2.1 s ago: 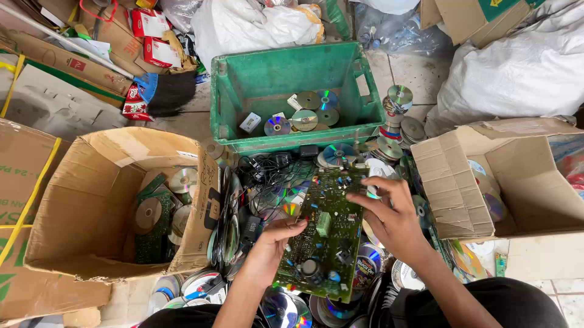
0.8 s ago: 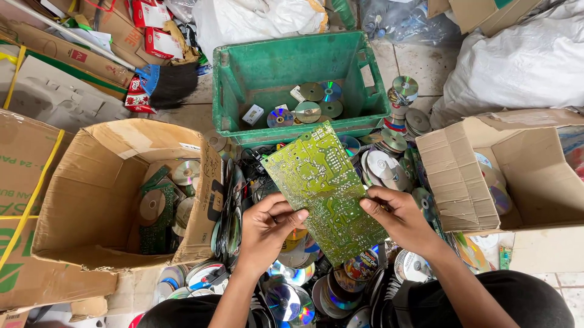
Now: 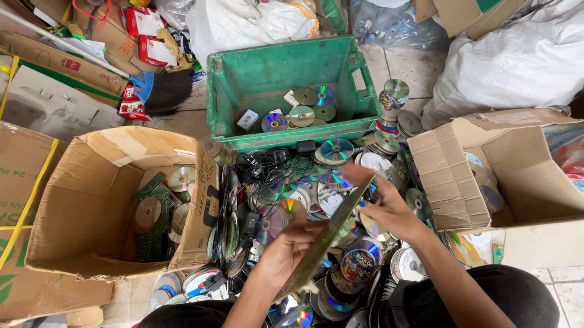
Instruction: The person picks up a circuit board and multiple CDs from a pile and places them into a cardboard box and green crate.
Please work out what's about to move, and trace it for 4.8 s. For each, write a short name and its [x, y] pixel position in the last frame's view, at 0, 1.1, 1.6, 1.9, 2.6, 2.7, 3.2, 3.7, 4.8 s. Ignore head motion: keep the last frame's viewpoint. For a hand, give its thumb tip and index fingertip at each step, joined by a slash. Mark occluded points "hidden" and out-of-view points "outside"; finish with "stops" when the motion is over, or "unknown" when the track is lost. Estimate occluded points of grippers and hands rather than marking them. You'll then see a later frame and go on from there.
green circuit board: [327, 235] [333, 193] [327, 194] [326, 194] [320, 191] [314, 189] [230, 180] [158, 185] [169, 206]
left hand: [318, 236]/[326, 225] [263, 212]/[255, 190] [256, 209]/[250, 191] [256, 208]/[249, 189] [248, 207]/[243, 225] [243, 211]/[242, 187] [152, 226]/[135, 202] [94, 227]/[70, 218] [242, 225]/[240, 220]
right hand: [357, 201]/[349, 163] [383, 194]/[388, 178] [379, 203]/[381, 172] [379, 203]/[382, 173] [366, 193]/[370, 157] [358, 190]/[361, 153] [261, 174]/[264, 139] [155, 164]/[163, 138] [264, 201]/[269, 204]

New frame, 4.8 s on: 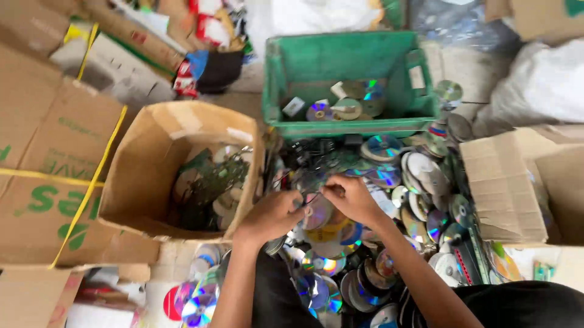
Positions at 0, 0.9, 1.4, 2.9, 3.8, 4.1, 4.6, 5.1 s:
white CD-R with handwriting: hidden hidden hidden [378, 194] [368, 187] [364, 191] [351, 199] [383, 228]
left hand: [306, 208]/[301, 203] [386, 223]/[388, 215] [368, 220]/[366, 209] [354, 249]/[348, 237] [360, 233]/[361, 227] [356, 233]/[358, 227] [355, 230]/[352, 211] [352, 233]/[348, 207]
right hand: [322, 188]/[326, 192] [411, 207]/[406, 212] [368, 204]/[374, 196] [371, 208]/[375, 201] [355, 198]/[355, 198] [351, 200]/[351, 198] [365, 207]/[358, 208] [409, 231]/[405, 230]

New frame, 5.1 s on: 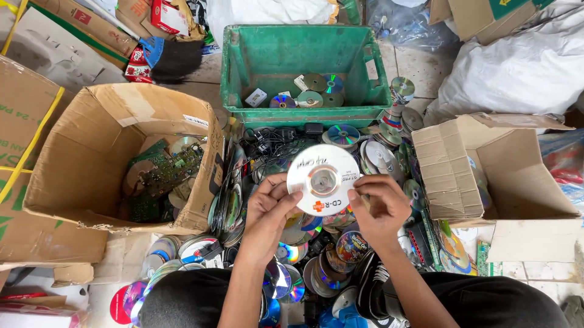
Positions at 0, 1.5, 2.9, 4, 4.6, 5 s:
white CD-R with handwriting: [323, 179] [225, 176] [158, 151] stops
left hand: [301, 197]/[298, 174] [212, 180]/[202, 181] [231, 163]/[238, 160] [312, 204]/[315, 204] [292, 192]/[294, 194] [287, 195]/[288, 194]
right hand: [353, 192]/[350, 191] [241, 174]/[240, 170] [238, 155]/[237, 160] [364, 196]/[361, 203] [346, 192]/[345, 199] [313, 194]/[308, 190]

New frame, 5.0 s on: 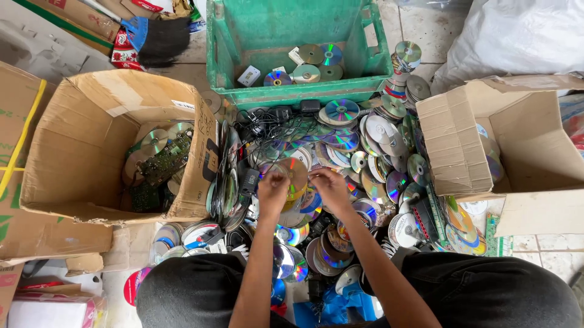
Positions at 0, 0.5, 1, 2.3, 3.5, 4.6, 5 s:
white DVD-R with red cross: [272, 175] [266, 177] [276, 177] [331, 145] [354, 171] [358, 139] [344, 134]
left hand: [286, 180]/[287, 179] [270, 193]/[259, 199] [275, 196]/[281, 196] [325, 157]/[312, 140] [358, 218]/[319, 133] [321, 172]/[314, 163] [299, 160]/[296, 143]
right hand: [312, 178]/[307, 174] [268, 180]/[274, 166] [284, 179]/[291, 168] [355, 135]/[362, 110] [370, 164]/[367, 143] [395, 132]/[388, 117] [385, 140]/[374, 128]

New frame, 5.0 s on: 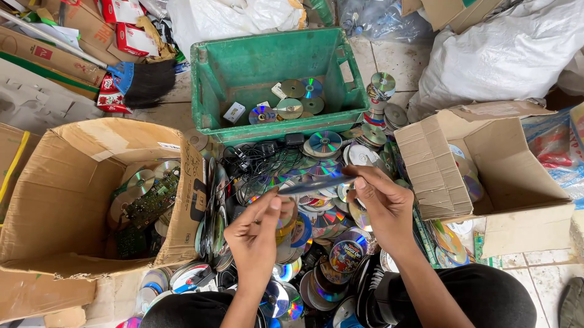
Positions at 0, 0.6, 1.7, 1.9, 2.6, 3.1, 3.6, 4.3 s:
white DVD-R with red cross: [317, 185] [319, 193] [307, 186] [307, 187] [306, 177] [290, 143] [288, 112] [276, 111]
left hand: [279, 205]/[276, 188] [291, 213]/[287, 203] [281, 205]/[262, 181] [281, 205]/[267, 182] [282, 198]/[267, 174] [271, 147]/[259, 131] [270, 106]/[263, 95] [276, 112]/[281, 113]
right hand: [359, 182]/[348, 171] [356, 187]/[352, 177] [337, 196]/[340, 170] [337, 196]/[340, 170] [335, 187]/[335, 161] [309, 138]/[310, 126] [301, 101]/[301, 96] [303, 108]/[299, 112]

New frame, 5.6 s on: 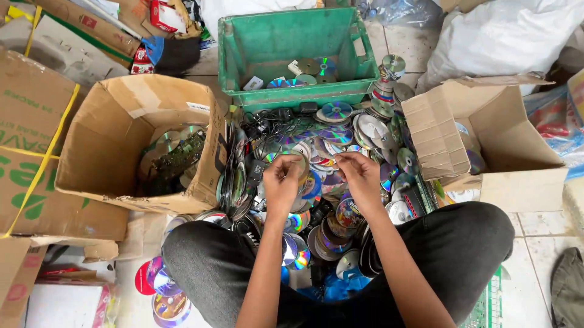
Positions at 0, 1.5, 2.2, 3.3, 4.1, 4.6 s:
white disc with blue Buzz label: [292, 166] [290, 173] [308, 117] [331, 108] [331, 103] [337, 104]
left hand: [294, 170]/[301, 158] [282, 172]/[278, 167] [290, 125]/[277, 121] [337, 143]/[302, 81] [310, 134]/[291, 92] [331, 145]/[302, 92]
right hand: [337, 159]/[334, 157] [302, 161]/[301, 158] [322, 130]/[320, 122] [361, 116]/[367, 95] [333, 137]/[335, 121] [327, 137]/[331, 128]

